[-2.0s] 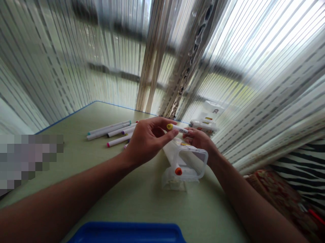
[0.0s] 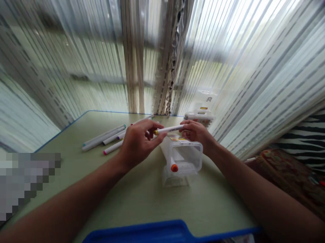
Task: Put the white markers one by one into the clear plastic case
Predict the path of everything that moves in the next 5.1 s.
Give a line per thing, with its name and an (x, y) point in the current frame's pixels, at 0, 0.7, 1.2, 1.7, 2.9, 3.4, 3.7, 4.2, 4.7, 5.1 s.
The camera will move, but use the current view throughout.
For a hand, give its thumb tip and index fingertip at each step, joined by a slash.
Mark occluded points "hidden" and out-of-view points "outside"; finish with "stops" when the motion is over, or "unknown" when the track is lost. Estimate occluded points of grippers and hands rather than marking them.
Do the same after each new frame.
white marker with yellow ends: (170, 129) (169, 127) (169, 124) (172, 123) (198, 118) (241, 149) (227, 156) (209, 165) (186, 164) (182, 165)
left hand: (166, 134)/(163, 130) (163, 130)/(161, 128) (157, 122)/(155, 128) (155, 117)/(152, 129) (161, 126)/(157, 118) (160, 126)/(159, 120) (160, 127)/(160, 121) (162, 130)/(163, 127) (162, 132)/(164, 132) (163, 133)/(165, 134)
right hand: (183, 127)/(182, 125) (184, 125)/(183, 124) (182, 124)/(182, 122) (184, 125)/(182, 120) (232, 132)/(232, 122) (306, 181)/outside unknown

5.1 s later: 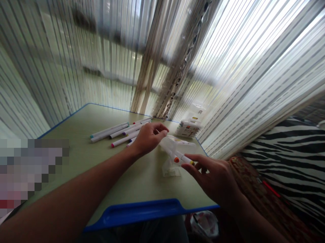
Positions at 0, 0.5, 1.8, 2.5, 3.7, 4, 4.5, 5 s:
white marker with dark red ends: hidden hidden hidden hidden (170, 102) (188, 115) (188, 127) (175, 125)
left hand: (168, 133)/(169, 134) (168, 134)/(169, 137) (147, 118)/(148, 119) (155, 125)/(152, 126) (174, 104)/(170, 104) (181, 125)/(181, 115) (183, 129)/(181, 126) (166, 122)/(168, 123)
right hand: (184, 164)/(183, 159) (181, 161)/(177, 158) (193, 115)/(186, 121) (171, 135)/(167, 136) (184, 125)/(179, 125) (200, 125)/(193, 120) (198, 126)/(195, 125) (186, 127)/(184, 126)

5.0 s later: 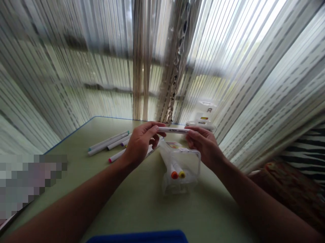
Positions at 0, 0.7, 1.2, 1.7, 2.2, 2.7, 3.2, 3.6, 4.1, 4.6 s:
left hand: (161, 128)/(166, 128) (165, 132)/(165, 131) (170, 137)/(165, 137) (170, 138)/(171, 136) (169, 138)/(172, 134) (168, 136)/(172, 131) (165, 133)/(171, 131) (164, 133)/(170, 131) (169, 138)/(169, 135) (171, 139)/(170, 137)

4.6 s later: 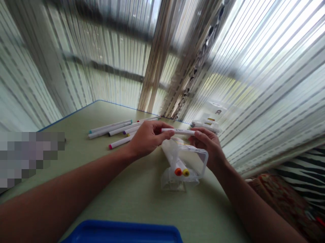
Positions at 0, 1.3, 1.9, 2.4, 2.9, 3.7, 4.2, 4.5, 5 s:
left hand: (177, 134)/(176, 132) (171, 126)/(177, 127) (171, 126)/(177, 128) (176, 131)/(175, 130) (179, 135)/(173, 134) (175, 130)/(177, 129) (172, 128)/(177, 129) (170, 126)/(176, 127) (174, 128)/(174, 128)
right hand: (194, 132)/(192, 132) (197, 129)/(194, 134) (199, 128)/(196, 136) (197, 129)/(195, 136) (196, 131)/(194, 138) (198, 129)/(195, 136) (199, 127)/(196, 136) (197, 129)/(194, 131) (195, 131)/(193, 132)

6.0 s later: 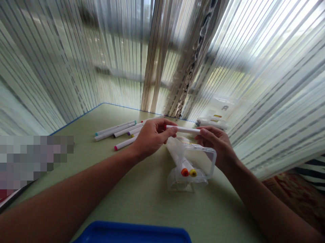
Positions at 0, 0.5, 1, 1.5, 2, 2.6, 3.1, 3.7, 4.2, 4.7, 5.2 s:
left hand: (181, 130)/(179, 128) (179, 128)/(180, 127) (175, 126)/(179, 125) (174, 126)/(180, 125) (172, 127)/(179, 127) (171, 126)/(179, 127) (173, 126)/(180, 126) (177, 127)/(180, 128) (180, 130)/(180, 129) (183, 135)/(179, 133) (183, 135)/(179, 133)

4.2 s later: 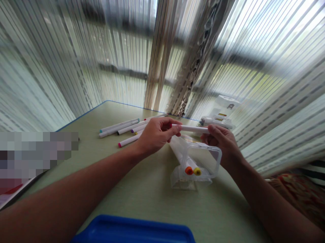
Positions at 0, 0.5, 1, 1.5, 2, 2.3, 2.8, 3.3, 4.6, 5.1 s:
right hand: (208, 125)/(207, 133) (209, 125)/(207, 135) (203, 130)/(203, 128) (202, 131)/(202, 130) (204, 129)/(203, 129) (204, 128)/(203, 129) (206, 127)/(204, 129) (206, 126)/(205, 130) (207, 126)/(206, 131) (206, 126)/(206, 133)

